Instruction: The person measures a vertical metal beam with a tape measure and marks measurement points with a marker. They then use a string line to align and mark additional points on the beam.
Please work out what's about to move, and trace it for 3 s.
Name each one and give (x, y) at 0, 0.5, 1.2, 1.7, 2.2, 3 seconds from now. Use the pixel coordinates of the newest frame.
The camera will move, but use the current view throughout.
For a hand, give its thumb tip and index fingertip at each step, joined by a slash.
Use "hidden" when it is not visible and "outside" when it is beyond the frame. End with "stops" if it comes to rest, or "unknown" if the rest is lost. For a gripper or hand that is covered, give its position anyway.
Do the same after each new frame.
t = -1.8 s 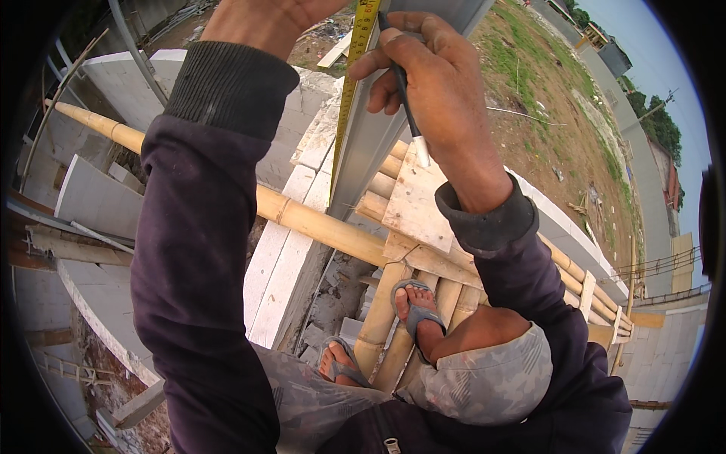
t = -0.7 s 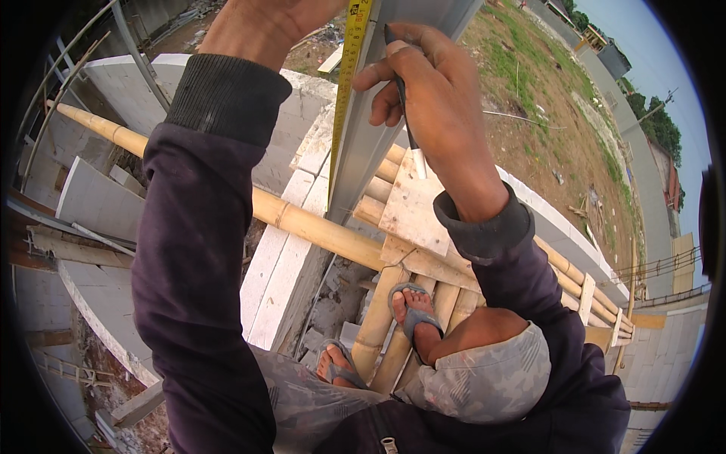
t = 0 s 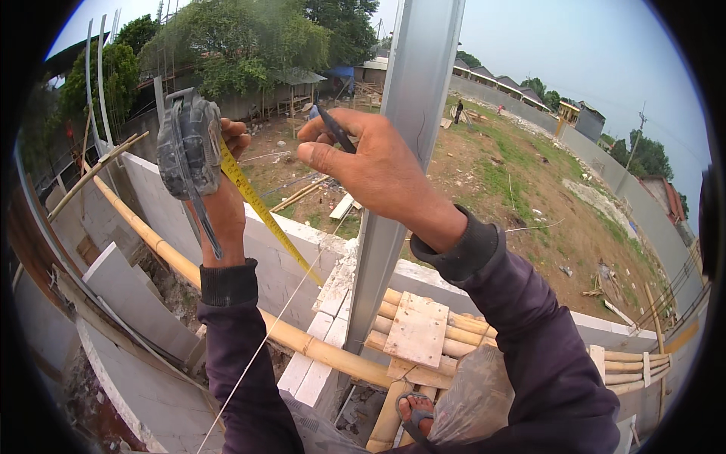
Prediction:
yellow tape measure with green and black case: (216, 159) (116, 232) (133, 158) (183, 117) (256, 171) (328, 126)
black marker with white end: (336, 129) (202, 215) (139, 197) (195, 130) (307, 47) hidden
left hand: (213, 141)/(220, 123) (71, 222)/(73, 208) (234, 352)/(240, 351) (269, 306)/(268, 298) (258, 280)/(272, 286) (321, 162)/(335, 174)
right hand: (307, 162)/(316, 152) (201, 247)/(203, 240) (134, 247)/(132, 243) (187, 197)/(186, 192) (236, 89)/(240, 85) outside

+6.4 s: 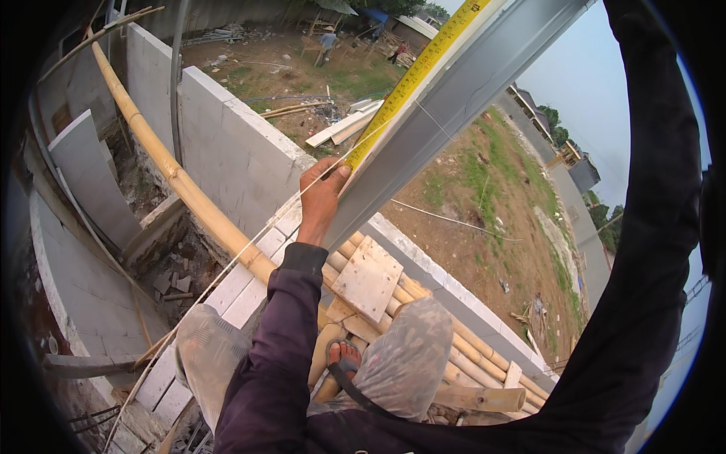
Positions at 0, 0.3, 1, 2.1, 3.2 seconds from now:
yellow tape measure with green and black case: (403, 91) (405, 81) (357, 16) (281, 148) (393, 161)
left hand: (348, 167)/(348, 166) (340, 177)/(340, 175) (292, 191)/(291, 192) (259, 278)/(259, 277) (292, 289)/(296, 289)

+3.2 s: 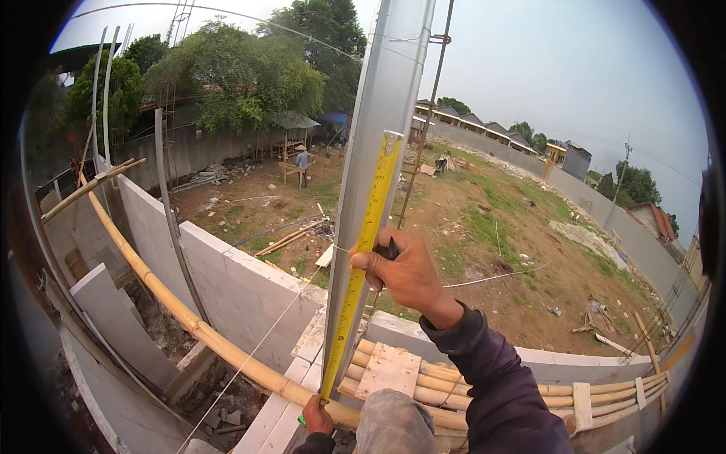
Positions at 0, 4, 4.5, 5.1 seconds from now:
yellow tape measure with green and black case: (355, 284) (380, 196) (382, 191) (379, 185)
black marker with white end: (392, 247) hidden (488, 14) (478, 22)
left hand: (321, 405)/(324, 404) (340, 297)/(336, 291) (339, 293)/(336, 284) (338, 294)/(336, 284)

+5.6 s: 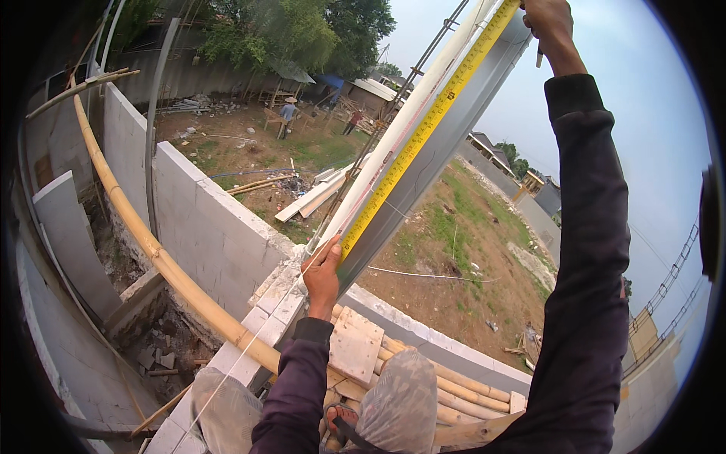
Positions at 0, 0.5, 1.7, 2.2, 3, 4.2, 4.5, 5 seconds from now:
yellow tape measure with green and black case: (420, 136) (420, 133) (395, 170) (396, 169) (408, 145) (419, 124) (419, 125) (433, 109)
black marker with white end: (540, 52) (549, 41) (396, 90) (392, 96) (441, 42) (503, 6) (500, 9) (541, 13)
right hand: outside outside (400, 127)/(409, 122) (404, 127)/(410, 122) (420, 62)/(414, 59) (484, 22)/(479, 19) (480, 23)/(476, 20) outside

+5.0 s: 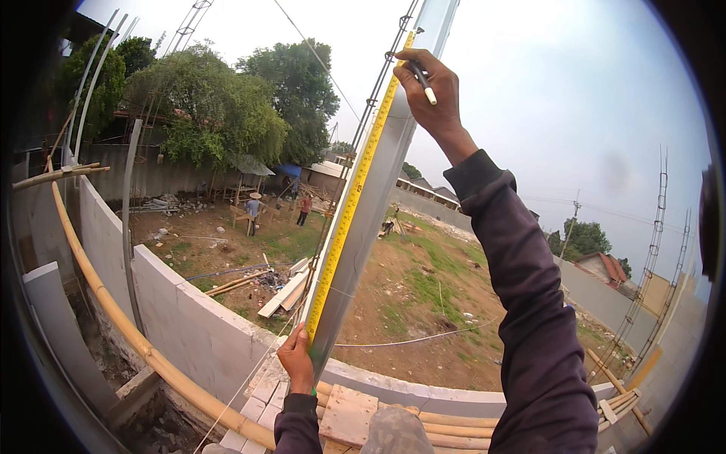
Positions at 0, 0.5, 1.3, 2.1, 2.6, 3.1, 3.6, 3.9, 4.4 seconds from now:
yellow tape measure with green and black case: (352, 200) (354, 191) (361, 188) (369, 189) (370, 188) (359, 188) (408, 135) (441, 73) (446, 18)
black marker with white end: (422, 79) (445, 28) (425, 10) (430, 2) (426, 3) (445, 25) (481, 12) outside outside
left hand: (304, 332)/(301, 324) (304, 331)/(301, 323) (305, 332)/(303, 323) (308, 332)/(306, 323) (308, 332)/(306, 323) (305, 331)/(303, 322) (325, 364)/(313, 353) (395, 308)/(389, 311) (420, 92)/(423, 113)
right hand: (396, 72)/(400, 57) (428, 21)/(429, 13) (417, 20)/(413, 16) (413, 14)/(417, 28) (412, 15)/(411, 19) (413, 28)/(423, 17) (448, 6)/outside outside outside

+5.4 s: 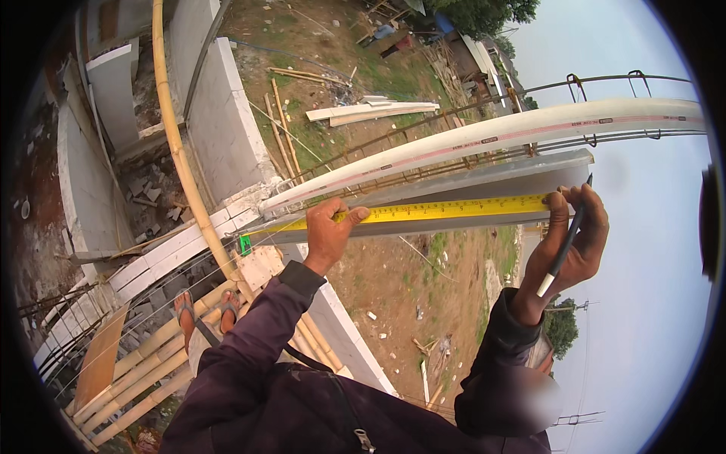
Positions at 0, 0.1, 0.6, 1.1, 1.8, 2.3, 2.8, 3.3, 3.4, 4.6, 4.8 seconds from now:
yellow tape measure with green and black case: (408, 212) (405, 210) (395, 202) (388, 204) (380, 204) (376, 204) (395, 203) (397, 203) (397, 203) (355, 253) (361, 271)
black marker with white end: (567, 241) (564, 235) (554, 228) (534, 240) (528, 235) (527, 244) (602, 213) (571, 221) (571, 221) (415, 285) (372, 291)
left hand: (365, 210)/(343, 220) (368, 208)/(341, 220) (367, 204)/(339, 218) (363, 204)/(336, 221) (364, 204)/(338, 221) (363, 203)/(336, 221) (358, 203)/(329, 220) (351, 202)/(323, 219) (351, 202)/(322, 219) (322, 248)/(304, 267) (317, 270)/(313, 280)
right hand: (559, 197)/(585, 185) (554, 193)/(579, 181) (552, 184)/(572, 173) (533, 196)/(550, 183) (524, 193)/(539, 182) (510, 203)/(524, 184) (572, 183)/(576, 166) (539, 186)/(543, 176) (539, 187)/(543, 175) (398, 272)/(390, 265) (352, 279)/(350, 265)

